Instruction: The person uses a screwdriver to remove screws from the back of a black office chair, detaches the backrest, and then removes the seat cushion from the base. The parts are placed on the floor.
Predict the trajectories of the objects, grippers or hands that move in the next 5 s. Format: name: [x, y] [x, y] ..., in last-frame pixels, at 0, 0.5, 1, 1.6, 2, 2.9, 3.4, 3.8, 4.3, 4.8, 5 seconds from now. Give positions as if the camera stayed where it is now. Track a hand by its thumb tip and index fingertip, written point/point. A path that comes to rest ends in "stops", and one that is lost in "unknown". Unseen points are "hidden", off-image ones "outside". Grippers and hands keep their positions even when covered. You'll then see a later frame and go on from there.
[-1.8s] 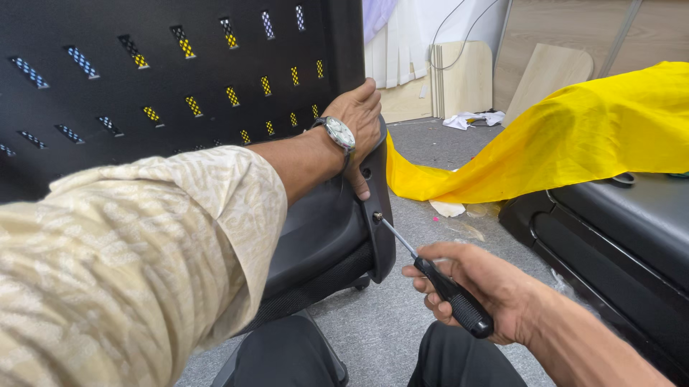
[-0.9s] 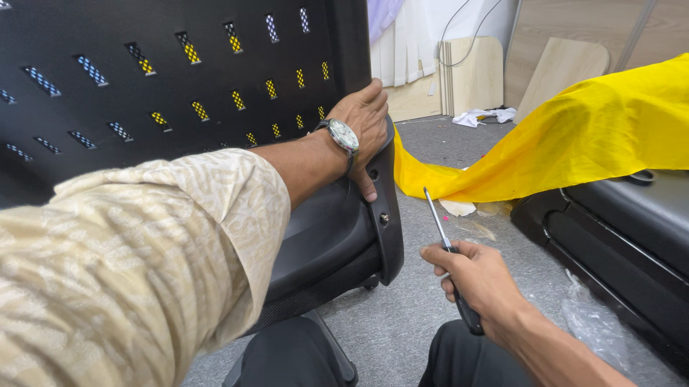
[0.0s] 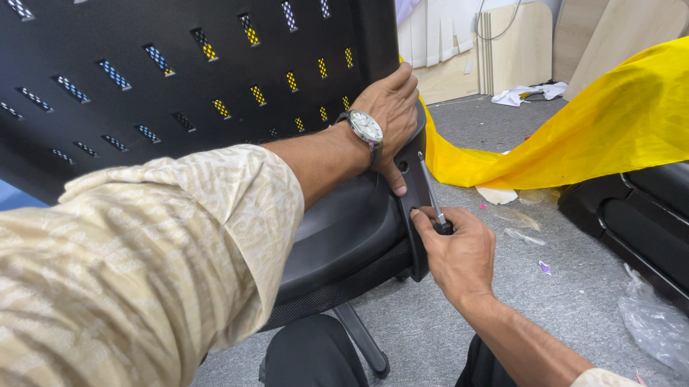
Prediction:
black-handled screwdriver: [442, 223] [452, 224] [440, 218] [436, 214] [438, 212] [442, 224] [446, 228] [456, 232] [455, 231] [447, 236] [448, 237]
small metal screw: [416, 212] [416, 211] [416, 210] [412, 210] [413, 211] [412, 212] [413, 216] [417, 214] [415, 214] [409, 221] [407, 223]
black perforated chair backrest: [212, 101] [215, 98] [216, 99] [212, 97] [214, 98] [213, 99] [212, 98] [213, 95] [219, 102] [220, 119] [224, 129]
left hand: [390, 200]/[382, 102] [391, 198]/[382, 104] [391, 198]/[382, 103] [388, 200]/[383, 102] [386, 200]/[381, 104] [384, 200]/[381, 101] [386, 200]/[383, 100] [386, 199]/[388, 102] [390, 200]/[422, 109] [362, 212]/[435, 114] [363, 216]/[430, 112]
right hand: [416, 217]/[426, 216] [423, 215]/[430, 216] [415, 212]/[421, 215] [414, 215]/[417, 214] [416, 218]/[420, 214] [415, 218]/[422, 217] [420, 221]/[420, 223] [429, 220]/[424, 225] [427, 218]/[422, 224] [417, 226]/[416, 229] [417, 229]/[415, 233]

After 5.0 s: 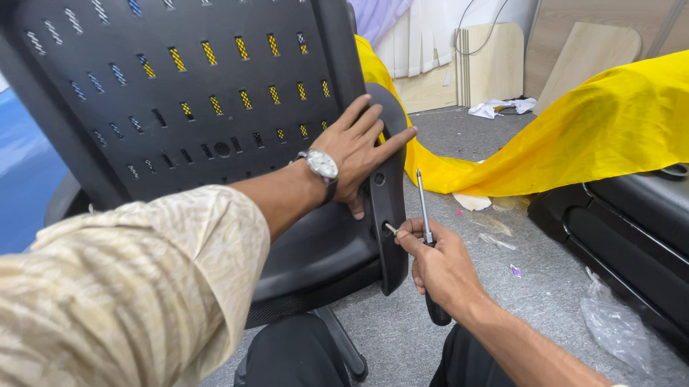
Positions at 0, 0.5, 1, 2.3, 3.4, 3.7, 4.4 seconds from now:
black-handled screwdriver: [430, 243] [427, 244] [427, 244] outside outside outside [514, 240]
small metal screw: [392, 229] [390, 231] [388, 229] [616, 317] outside hidden hidden
black perforated chair backrest: [217, 131] [248, 149] [249, 153] [269, 136] stops
left hand: [349, 222]/[415, 124] [349, 227]/[344, 171] [363, 218]/[363, 214] [612, 314]/[604, 296] outside outside [464, 202]/[458, 201]
right hand: [400, 235]/[399, 239] [398, 235]/[397, 238] [397, 236]/[396, 237] [636, 340]/[623, 336] outside outside [469, 222]/[461, 230]

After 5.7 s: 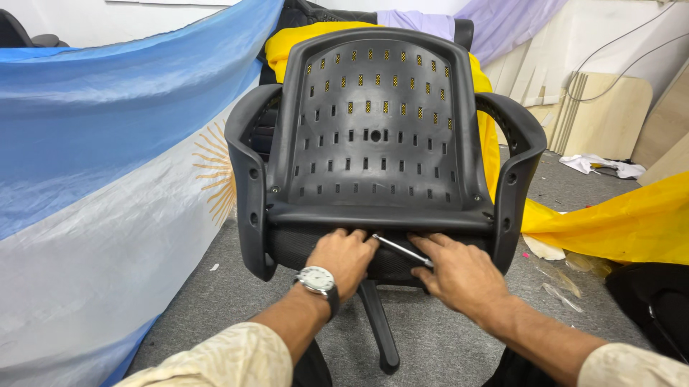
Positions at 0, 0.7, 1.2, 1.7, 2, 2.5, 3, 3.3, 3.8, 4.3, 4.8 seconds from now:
black-handled screwdriver: [431, 264] [454, 272] [482, 179] [468, 157] [476, 156] [481, 150] [474, 143] [475, 147] [454, 94] [471, 142] [481, 141]
black perforated chair backrest: [376, 131] [376, 131] [376, 131] [376, 143] [373, 144] [378, 143] [378, 143] [379, 143] [385, 143] [380, 141] [385, 136]
black office chair with armrests and wheeled base: [379, 249] [394, 254] [389, 247] stops
left hand: [359, 259]/[369, 237] [390, 279]/[382, 267] [321, 148]/[296, 130] [315, 150]/[257, 143] [302, 142]/[246, 153] [293, 129]/[242, 149] [283, 133]/[251, 145] [282, 128]/[250, 144] [289, 128]/[258, 137] [297, 121]/[255, 103] [300, 95]/[257, 96]
right hand: [412, 275]/[411, 236] [431, 274]/[431, 241] [459, 177]/[468, 164] [460, 152]/[463, 164] [462, 145]/[464, 158] [463, 123]/[468, 143] [456, 117]/[462, 129] [454, 122]/[461, 135] [424, 80]/[444, 70] [443, 124]/[456, 136] [458, 133]/[476, 134]

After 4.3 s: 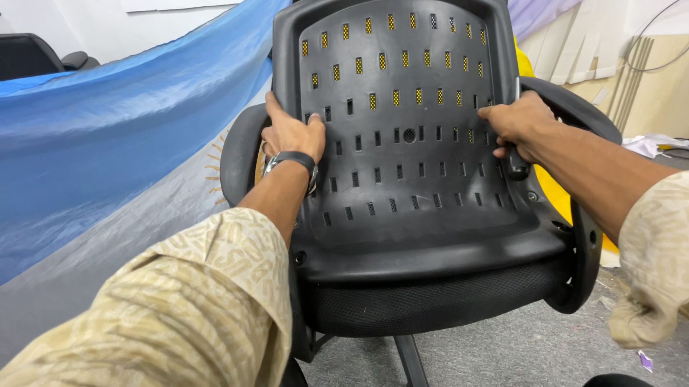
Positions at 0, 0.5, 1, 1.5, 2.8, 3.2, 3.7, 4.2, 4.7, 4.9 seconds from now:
black-handled screwdriver: [518, 129] [531, 127] [516, 125] [512, 244] [485, 219] [482, 236] [473, 184] [481, 151] [480, 165] [486, 179]
black perforated chair backrest: [408, 133] [413, 126] [415, 122] [418, 119] [453, 65] [448, 74] [477, 23] outside outside outside
left hand: [313, 121]/[266, 104] [314, 92]/[267, 96] [302, 51]/[269, 84] outside/[265, 35] outside outside outside unknown
right hand: [482, 111]/[498, 123] [501, 119]/[523, 119] [498, 117]/[503, 125] [469, 204]/[470, 216] [461, 180]/[472, 188] [469, 183]/[478, 209] [467, 120]/[465, 160] [459, 86]/[446, 106] [440, 127]/[454, 100] [446, 144]/[460, 117]

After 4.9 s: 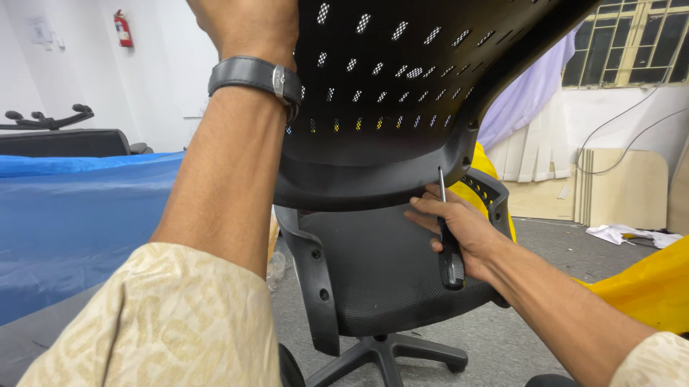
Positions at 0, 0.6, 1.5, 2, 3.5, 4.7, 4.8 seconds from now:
black-handled screwdriver: [447, 229] [444, 250] [290, 249] [285, 286] [252, 319] outside outside
black perforated chair backrest: [411, 69] [382, 96] [209, 129] [213, 189] [198, 361] outside outside
left hand: outside [248, 3]/[227, 20] [81, 18]/outside [131, 137]/[65, 154] [203, 324]/[181, 297] [221, 357]/[226, 340] [223, 358]/[226, 340]
right hand: [416, 203]/[429, 188] [413, 223]/[422, 207] [264, 217]/[269, 221] [253, 256]/[259, 278] [250, 298]/[239, 314] outside outside

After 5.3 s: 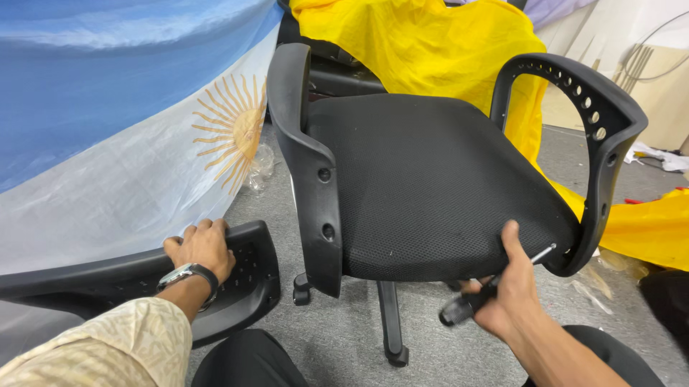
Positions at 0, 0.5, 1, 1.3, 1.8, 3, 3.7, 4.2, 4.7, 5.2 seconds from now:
black-handled screwdriver: [490, 288] [486, 268] [542, 294] [545, 305] [378, 318] [450, 278] [511, 289] [622, 276] [590, 308] [574, 295]
black perforated chair backrest: [151, 292] [188, 272] [243, 255] [253, 242] [263, 226] stops
black office chair with armrests and wheeled base: [431, 191] [441, 189] [503, 199] [509, 195] [512, 198] [514, 197] [484, 186] [471, 177] [485, 179] [487, 181]
left hand: [228, 257]/[224, 234] [242, 234]/[234, 215] [279, 231]/[287, 212] [294, 209]/[302, 191] [355, 190]/[347, 178] [376, 183]/[345, 174] [385, 191]/[353, 193] [390, 194]/[336, 178] [423, 242]/[430, 185] [416, 226]/[439, 179]
right hand: [515, 228]/[480, 252] [502, 216]/[490, 229] [567, 245]/[550, 256] [577, 252]/[559, 263] [392, 264]/[384, 280] [418, 243]/[417, 243] [487, 232]/[473, 266] [567, 228]/[573, 239] [561, 243]/[574, 275] [574, 235]/[548, 274]

